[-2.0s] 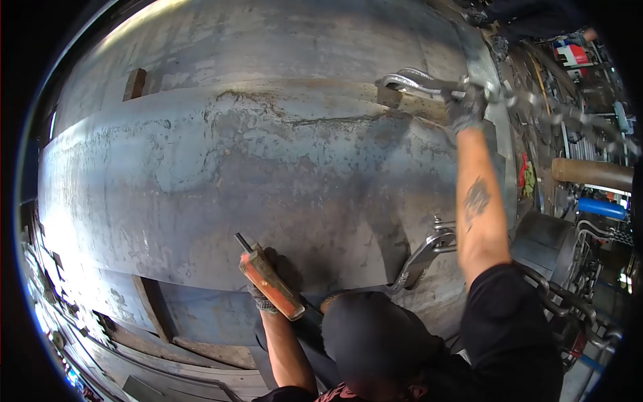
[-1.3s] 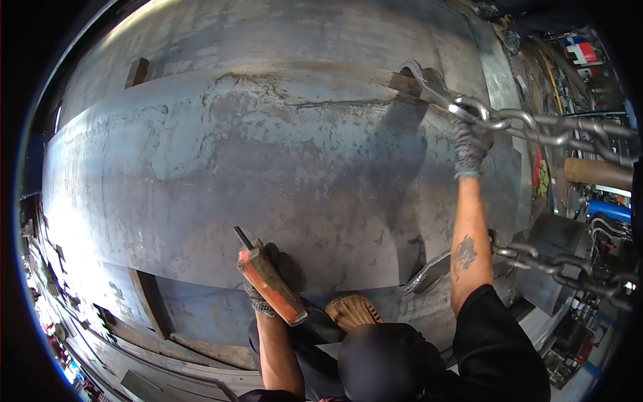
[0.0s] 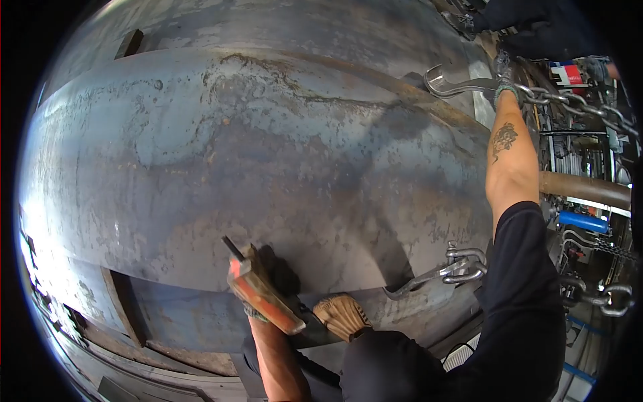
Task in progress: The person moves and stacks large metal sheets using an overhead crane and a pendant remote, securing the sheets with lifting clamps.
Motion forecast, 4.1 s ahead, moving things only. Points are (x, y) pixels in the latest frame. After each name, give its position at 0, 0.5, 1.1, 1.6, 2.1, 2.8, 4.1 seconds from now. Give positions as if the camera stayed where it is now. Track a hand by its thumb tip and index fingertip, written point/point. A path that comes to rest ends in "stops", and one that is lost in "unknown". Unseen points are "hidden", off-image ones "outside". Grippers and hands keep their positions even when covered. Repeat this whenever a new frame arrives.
orange crane remote control: (264, 292) (266, 278) (301, 370) (292, 363) (272, 342) (284, 342) (300, 384)
wide-lipped steel lifting clamp on chain: (462, 84) (466, 111) (469, 188) (469, 188) (446, 105) (490, 101) (490, 101)
two-pronged steel lifting clamp on chain: (416, 283) (416, 283) (419, 268) (421, 302) (413, 295) (413, 295) (441, 290)
left hand: (250, 249)/(254, 262) (231, 270)/(265, 255) (273, 377)/(285, 357) (261, 370)/(268, 350) (236, 346)/(249, 326) (250, 348)/(266, 329) (269, 389)/(289, 374)
right hand: (494, 67)/(503, 80) (466, 169)/(474, 146) (412, 271)/(462, 260) (410, 303)/(461, 298) (473, 116)/(483, 134) (389, 253)/(390, 246) (426, 286)/(473, 285)

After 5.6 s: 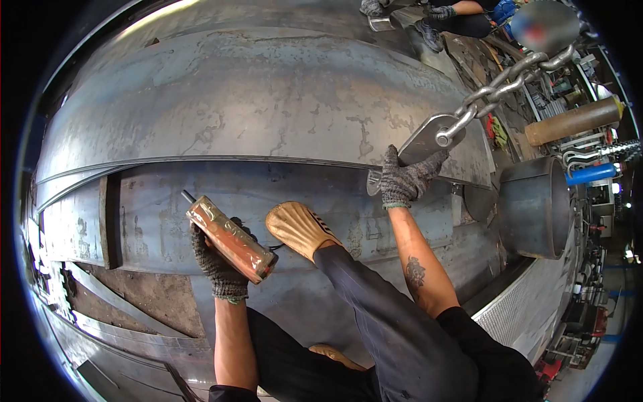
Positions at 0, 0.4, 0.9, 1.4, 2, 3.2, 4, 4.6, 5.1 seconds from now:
orange crane remote control: (231, 239) (241, 224) (245, 227) (242, 225) (246, 228) (349, 229) (326, 215) (329, 227) (295, 215)
two-pronged steel lifting clamp on chain: (417, 149) (415, 151) (419, 149) (421, 148) (426, 148) (437, 128) stops
left hand: (194, 231)/(219, 218) (230, 218)/(235, 209) (239, 222)/(241, 211) (232, 220)/(240, 208) (229, 225)/(244, 210) (340, 197)/(349, 197) (297, 192)/(314, 185) (309, 200)/(323, 197) (275, 204)/(286, 191)
right hand: (390, 151)/(447, 152) (387, 145)/(448, 151) (389, 144)/(445, 155) (391, 149)/(449, 151) (394, 147)/(451, 149) (449, 344)/(458, 339) (464, 176)/(466, 164) (443, 110)/(442, 103) (455, 116)/(452, 107)

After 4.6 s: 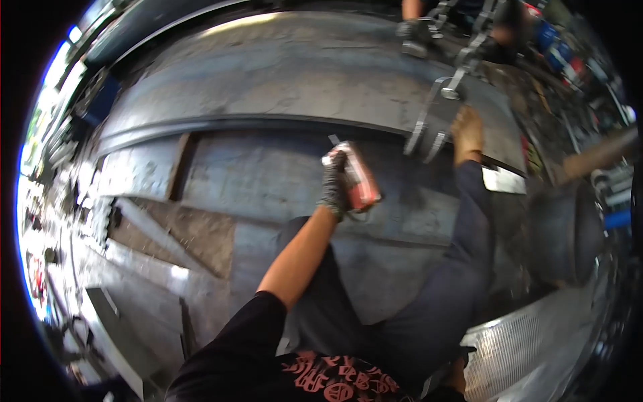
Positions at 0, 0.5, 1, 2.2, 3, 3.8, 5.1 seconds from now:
orange crane remote control: (354, 177) (333, 173) (343, 176) (323, 173) (334, 171) (332, 171) (314, 176)
two-pronged steel lifting clamp on chain: (435, 117) (435, 117) (435, 117) (435, 117) (435, 117) (435, 117) (424, 107)
left hand: (342, 153)/(353, 157) (321, 159)/(330, 157) (332, 154)/(340, 159) (310, 157)/(319, 155) (321, 152)/(339, 158) (321, 153)/(335, 156) (301, 162)/(307, 163)
right hand: (458, 116)/(458, 111) (465, 118)/(463, 112) (462, 119)/(462, 109) (457, 140)/(471, 122) (454, 350)/(478, 357) (452, 344)/(475, 353) (417, 91)/(439, 81)

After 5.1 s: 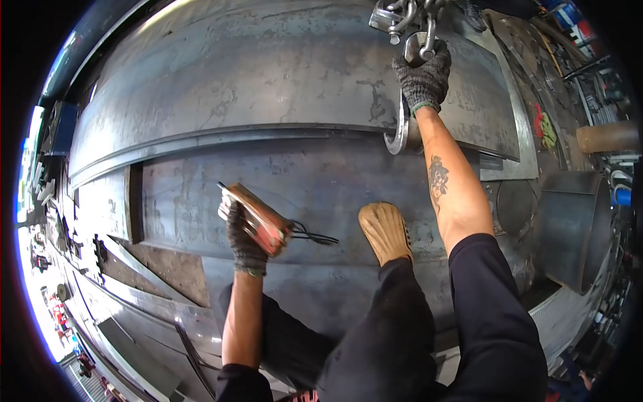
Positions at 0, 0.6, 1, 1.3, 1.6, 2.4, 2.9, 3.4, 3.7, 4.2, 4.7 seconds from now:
orange crane remote control: (256, 218) (276, 217) (253, 223) (258, 224) (245, 230) (243, 246) (275, 243) (265, 252) (270, 233) (299, 207) (118, 364)
two-pronged steel lifting clamp on chain: (410, 98) (399, 109) (394, 106) (390, 109) (386, 117) (405, 114) (384, 127) (406, 119) (440, 115) (431, 96) hidden
left hand: (234, 206)/(245, 199) (248, 203)/(263, 194) (227, 212)/(236, 202) (228, 213)/(239, 204) (214, 222)/(227, 211) (205, 234)/(218, 220) (246, 229)/(262, 216) (230, 228)/(249, 218) (227, 217)/(255, 205) (259, 193)/(291, 184) unknown
right hand: (398, 61)/(435, 43) (396, 142)/(420, 97) (397, 140)/(423, 94) (398, 141)/(421, 94) (401, 139)/(422, 94) (436, 125)/(438, 106) (437, 125)/(442, 100) (459, 118)/(463, 106) (472, 129)/(473, 123) (456, 133)/(472, 119) outside

